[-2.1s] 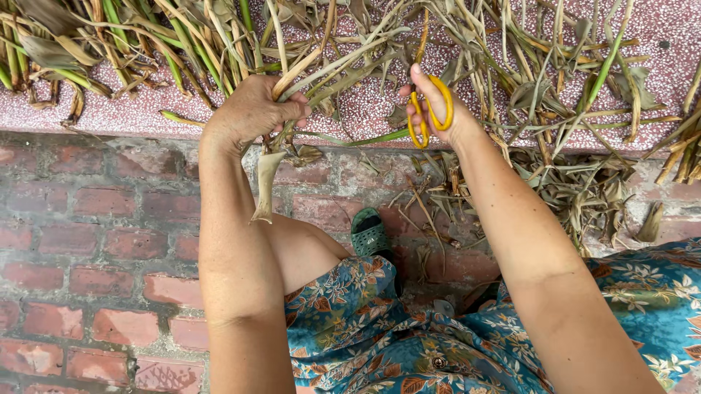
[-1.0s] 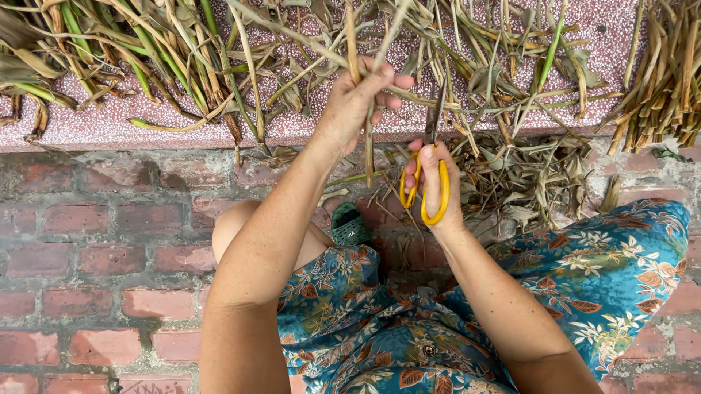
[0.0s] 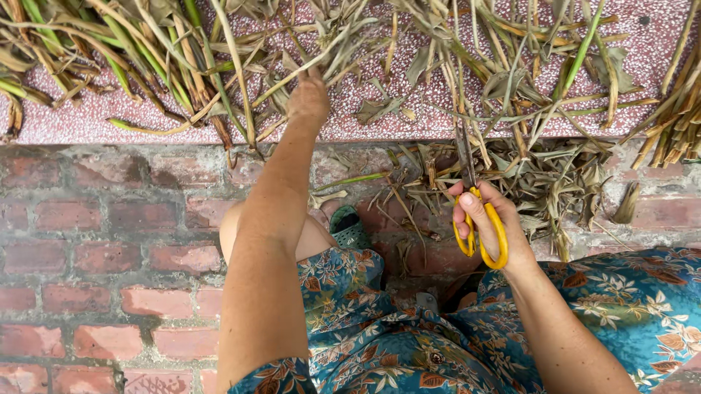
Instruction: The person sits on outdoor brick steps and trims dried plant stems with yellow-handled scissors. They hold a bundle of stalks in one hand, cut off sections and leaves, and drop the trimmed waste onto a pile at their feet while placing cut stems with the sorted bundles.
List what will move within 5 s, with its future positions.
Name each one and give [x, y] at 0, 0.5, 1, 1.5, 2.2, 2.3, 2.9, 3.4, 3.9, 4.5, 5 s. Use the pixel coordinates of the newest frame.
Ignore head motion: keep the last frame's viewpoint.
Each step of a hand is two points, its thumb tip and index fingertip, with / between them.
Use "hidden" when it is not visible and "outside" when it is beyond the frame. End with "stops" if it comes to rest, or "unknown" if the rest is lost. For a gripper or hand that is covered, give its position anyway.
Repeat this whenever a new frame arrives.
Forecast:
yellow-handled scissors: [472, 195] [479, 198] [432, 194] [407, 132] [457, 255] [459, 259] [535, 267] [545, 272] [668, 284] [547, 139] [544, 115]
bundle of dried stalks: [318, 71] [349, 76] [315, 136] [276, 157] [303, 128] [330, 140] [447, 181] [484, 185] [374, 80] outside outside
left hand: [315, 87]/[308, 64] [376, 66]/[374, 69] [346, 140]/[342, 135] [303, 167]/[301, 165] [300, 96]/[314, 91] [336, 108]/[348, 102] [466, 179]/[484, 172] [501, 187]/[521, 181] [401, 35]/[397, 54] outside outside
right hand: [466, 196]/[455, 194] [470, 201]/[459, 199] [424, 194]/[414, 194] [408, 117]/[387, 135] [427, 266]/[443, 236] [427, 268]/[447, 236] [513, 274]/[521, 237] [535, 274]/[522, 260] [646, 285]/[638, 264] [526, 150]/[549, 121] [524, 122]/[547, 98]

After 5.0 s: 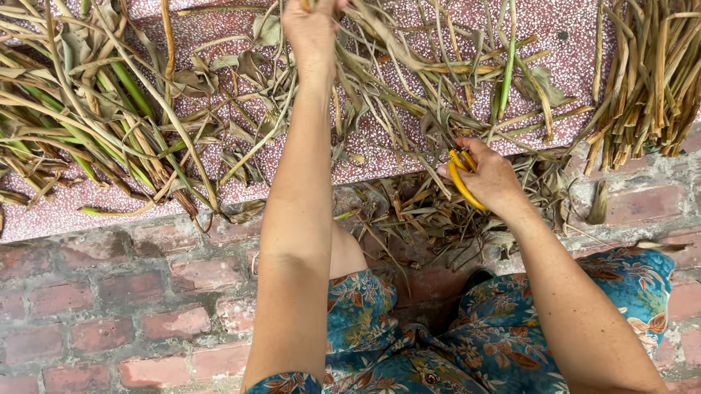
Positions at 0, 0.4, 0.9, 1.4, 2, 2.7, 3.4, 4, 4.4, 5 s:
yellow-handled scissors: [458, 160] [476, 184] [450, 250] [429, 263] [331, 175] [296, 157] [430, 198] [479, 195] [444, 228] [409, 273]
bundle of dried stalks: [315, 11] [286, 62] [323, 144] [301, 175] [195, 198] [94, 196] [349, 99] [259, 90] [235, 139] [207, 181]
left hand: outside [280, 23]/[274, 17] [336, 120]/[333, 116] [305, 156]/[307, 142] [210, 183]/[220, 174] [107, 174]/[124, 168] [365, 74]/[360, 59] [256, 59]/[252, 33] [236, 109]/[234, 82] [216, 158]/[216, 142]
right hand: [438, 171]/[460, 142] [461, 201]/[467, 167] [434, 264]/[439, 228] [425, 261]/[413, 251] [318, 163]/[313, 169] [277, 167]/[294, 164] [409, 217]/[433, 186] [460, 212]/[474, 188] [430, 235]/[418, 216] [391, 276]/[400, 279]

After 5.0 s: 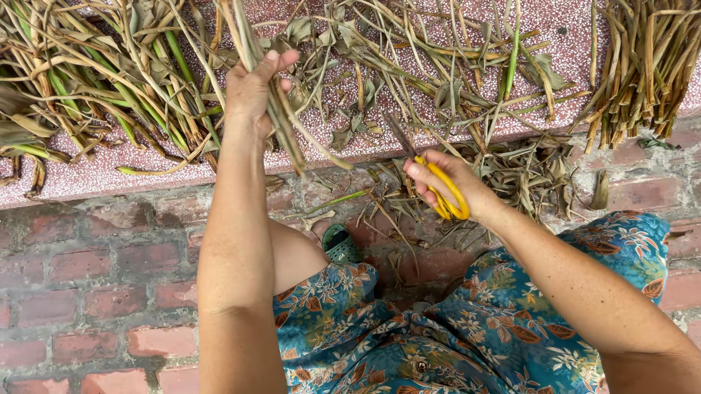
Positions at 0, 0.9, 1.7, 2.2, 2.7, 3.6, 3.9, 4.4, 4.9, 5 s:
yellow-handled scissors: [425, 169] [393, 132] [470, 162] [596, 90] [598, 97] [599, 101] [658, 89] outside outside [682, 100]
bundle of dried stalks: [261, 74] [280, 109] [364, 118] [403, 76] [451, 89] [274, 24] [284, 0] [506, 95] [495, 94] [492, 93]
left hand: [272, 49]/[271, 42] [307, 110]/[316, 93] [383, 133]/[380, 140] [431, 70]/[433, 68] [464, 95]/[466, 92] outside outside [521, 97]/[510, 82] [526, 96]/[519, 87] [525, 96]/[518, 87]
right hand: [409, 167]/[416, 180] [391, 125]/[374, 134] [468, 152]/[450, 168] [574, 84]/[577, 88] [577, 92]/[576, 96] [576, 102]/[579, 90] [638, 82]/[644, 76] outside outside [651, 106]/[680, 86]

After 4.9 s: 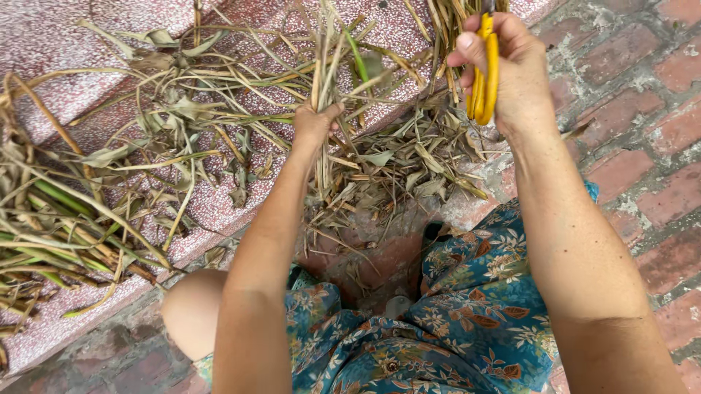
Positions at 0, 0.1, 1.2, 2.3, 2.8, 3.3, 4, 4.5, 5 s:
yellow-handled scissors: [485, 38] [447, 59] [406, 93] [326, 158] [358, 181] [337, 187] [345, 186] [335, 165] [339, 173]
bundle of dried stalks: [321, 109] [306, 116] [136, 151] [229, 150] [150, 154] [185, 152] [139, 175] [187, 196] [177, 184]
left hand: [347, 100]/[340, 92] [336, 106]/[329, 99] [150, 125]/[150, 114] [230, 123]/[219, 91] [117, 122]/[89, 96] [173, 131]/[136, 104] [123, 140]/[135, 111] [204, 183]/[230, 147] [172, 163]/[142, 129]
right hand: [462, 39]/[470, 26] [427, 76]/[438, 47] [385, 120]/[386, 87] [323, 171]/[315, 138] [334, 203]/[350, 153] [324, 196]/[321, 182] [338, 189]/[329, 186] [337, 158]/[323, 172] [331, 172]/[327, 174]

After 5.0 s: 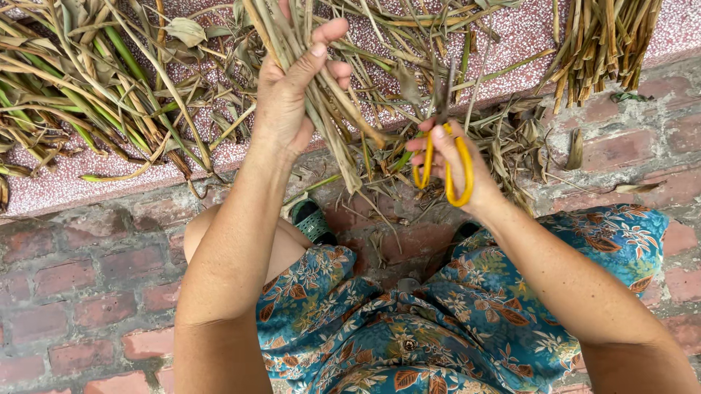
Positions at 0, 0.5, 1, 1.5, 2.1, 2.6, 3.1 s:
yellow-handled scissors: [442, 131] [433, 120] [411, 135] [413, 159] [375, 164] [384, 146] [427, 94]
bundle of dried stalks: [305, 74] [271, 76] [246, 66] [226, 83] [257, 75] [236, 24] outside
left hand: [316, 50]/[297, 3] [263, 25]/[272, 36] [242, 22]/[252, 33] [200, 23]/[211, 40] [277, 44]/[276, 45] outside outside
right hand: [440, 126]/[424, 129] [410, 128]/[433, 109] [402, 141]/[416, 133] [408, 177]/[413, 149] [373, 171]/[375, 150] [380, 165]/[387, 125] [406, 110]/[422, 82]

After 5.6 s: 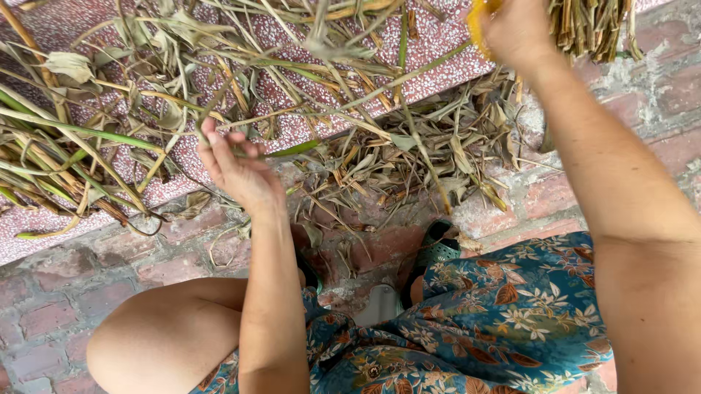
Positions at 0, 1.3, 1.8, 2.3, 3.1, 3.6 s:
yellow-handled scissors: [480, 16] [316, 127] outside outside [334, 82] [361, 50]
few green and brown stems: [208, 134] hidden hidden outside hidden hidden
tangle of leafy dried stems: hidden hidden hidden [221, 44] [234, 56] [126, 27]
left hand: [209, 132]/[212, 119] [358, 161]/[337, 130] unknown
right hand: outside [307, 144]/[302, 109] [350, 2]/outside outside [331, 98]/[335, 76] [343, 77]/[357, 52]

